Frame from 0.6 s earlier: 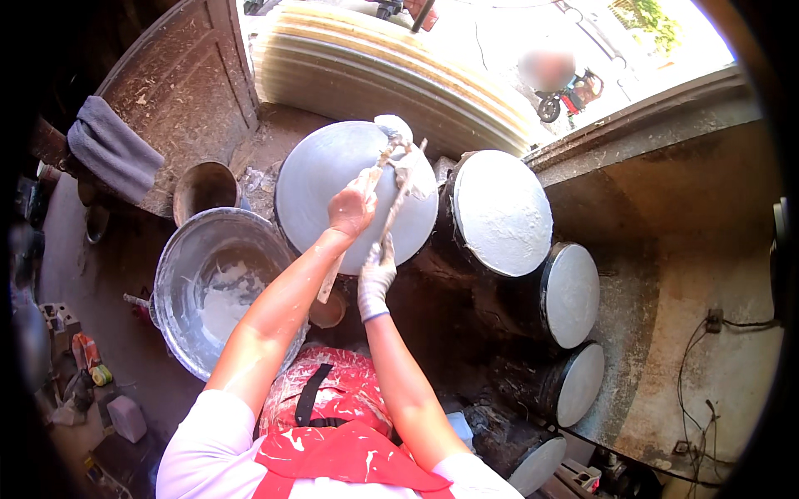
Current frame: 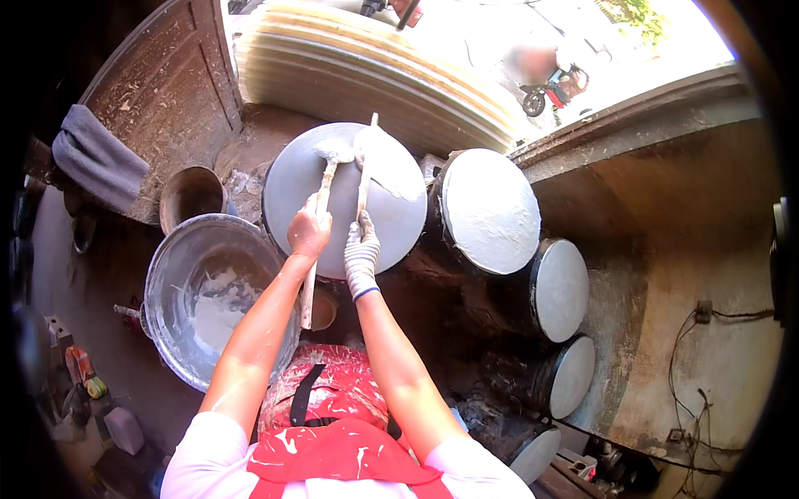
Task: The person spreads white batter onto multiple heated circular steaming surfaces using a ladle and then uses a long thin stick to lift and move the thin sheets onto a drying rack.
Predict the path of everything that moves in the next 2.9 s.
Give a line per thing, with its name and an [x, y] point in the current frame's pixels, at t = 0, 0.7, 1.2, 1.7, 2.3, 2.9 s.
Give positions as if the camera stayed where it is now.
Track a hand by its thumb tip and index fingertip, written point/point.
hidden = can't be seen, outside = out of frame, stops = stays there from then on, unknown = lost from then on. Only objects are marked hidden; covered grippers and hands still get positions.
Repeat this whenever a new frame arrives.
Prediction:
long-handled white ladle: [320, 215] [305, 236] [290, 244] [265, 252] [267, 264] [255, 287]
long thin wooden spreader stick: [366, 175] [385, 186] [367, 181] [359, 179] [349, 198] [349, 219]
left hand: [327, 216]/[319, 193] [315, 220]/[305, 206] [294, 221]/[288, 209] [266, 241]/[270, 242] [268, 257]/[271, 251] [254, 277]/[258, 272]
right hand: [355, 225]/[365, 215] [383, 241]/[388, 229] [379, 237]/[379, 225] [387, 226]/[382, 218] [388, 223]/[380, 217] [415, 220]/[405, 216]

